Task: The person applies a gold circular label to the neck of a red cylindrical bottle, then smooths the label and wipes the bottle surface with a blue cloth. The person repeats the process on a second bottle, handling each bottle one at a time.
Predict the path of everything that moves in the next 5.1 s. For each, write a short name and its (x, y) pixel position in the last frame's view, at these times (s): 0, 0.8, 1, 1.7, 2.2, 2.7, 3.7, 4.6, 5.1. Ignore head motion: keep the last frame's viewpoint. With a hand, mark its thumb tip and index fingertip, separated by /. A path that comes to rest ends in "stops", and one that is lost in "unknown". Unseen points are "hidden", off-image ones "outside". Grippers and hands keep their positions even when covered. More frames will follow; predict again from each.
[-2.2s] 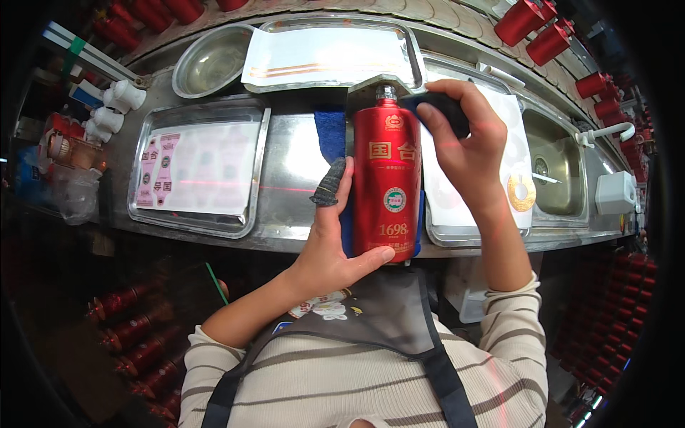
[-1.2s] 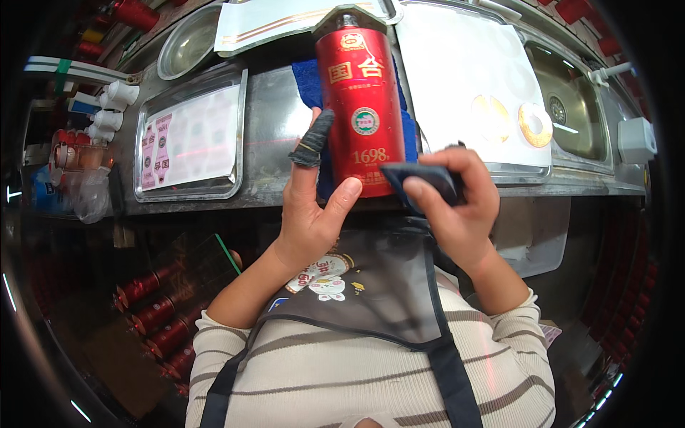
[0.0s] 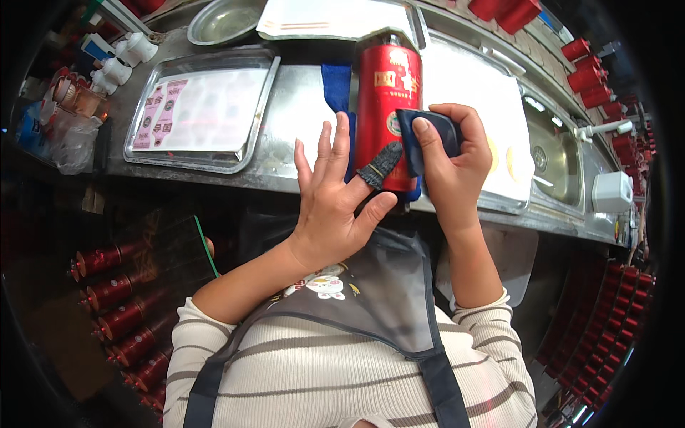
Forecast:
dark blue squeegee: (426, 137) (447, 103) (448, 120) (442, 81) (423, 182) (433, 199) (436, 202) (412, 211) (416, 227)
left hand: (389, 200)/(377, 167) (385, 106)/(368, 107) (399, 96)/(375, 92) (374, 203)/(364, 183) (374, 174)/(361, 132) (373, 178)/(368, 137) (376, 172)/(352, 126) (376, 179)/(360, 131) (378, 176)/(358, 125)
right hand: (428, 123)/(439, 116) (445, 90)/(452, 87) (450, 105)/(456, 102) (435, 87)/(442, 70) (423, 210)/(411, 196) (435, 186)/(444, 182) (444, 186)/(443, 175) (402, 173)/(422, 151) (410, 185)/(424, 158)

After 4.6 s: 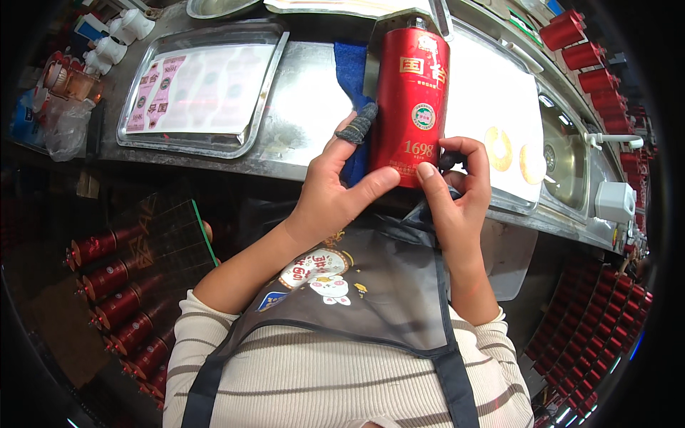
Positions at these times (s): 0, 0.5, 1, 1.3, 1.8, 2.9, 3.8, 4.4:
dark blue squeegee: (428, 205) (431, 222) (428, 231) (435, 246) (471, 230) (463, 169) (544, 96) (471, 246)
thin gold label strip: hidden hidden hidden hidden hidden (344, 33) (481, 14) (390, 180)
left hand: (393, 170)/(376, 115) (396, 167)/(374, 109) (392, 170)/(367, 112) (389, 170)/(365, 114) (263, 124)/(261, 108) (267, 13)/(252, 2) outside (353, 172)/(338, 121)
right hand: (421, 165)/(442, 143) (427, 177)/(442, 150) (422, 220)/(415, 196) (436, 218)/(435, 193) (479, 198)/(475, 179) (484, 154)/(471, 146) (504, 51)/(491, 39) (450, 195)/(447, 198)

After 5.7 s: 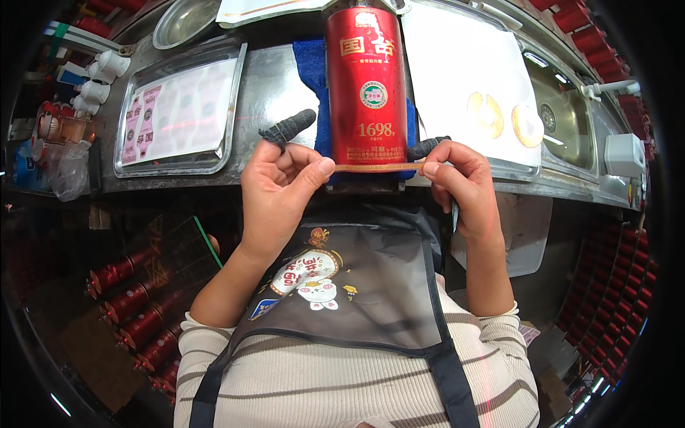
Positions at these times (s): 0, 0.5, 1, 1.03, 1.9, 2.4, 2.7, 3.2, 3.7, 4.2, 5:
dark blue squeegee: (455, 214) (453, 213) (450, 212) (450, 212) (448, 212) (425, 215) (424, 215) (422, 215) (426, 220) (429, 217) hidden
thin gold label strip: (377, 167) (376, 166) (375, 166) (375, 166) (386, 166) (381, 170) (383, 171) (385, 172) (389, 167) (401, 158) (379, 160)
left hand: (329, 163)/(309, 118) (330, 160)/(310, 119) (329, 157)/(314, 127) (329, 157)/(315, 128) (345, 164)/(319, 105) (366, 167)/(328, 102) (369, 166)/(331, 105) (368, 168)/(330, 110) (374, 222)/(360, 196) (354, 207)/(342, 166) (359, 205)/(353, 168)
right hand: (427, 165)/(427, 171) (427, 162)/(426, 171) (424, 162)/(423, 171) (424, 162)/(423, 171) (439, 156)/(439, 140) (395, 157)/(414, 135) (396, 157)/(413, 136) (394, 155)/(414, 132) (403, 158)/(423, 134) (407, 154)/(424, 131) (393, 154)/(412, 133)

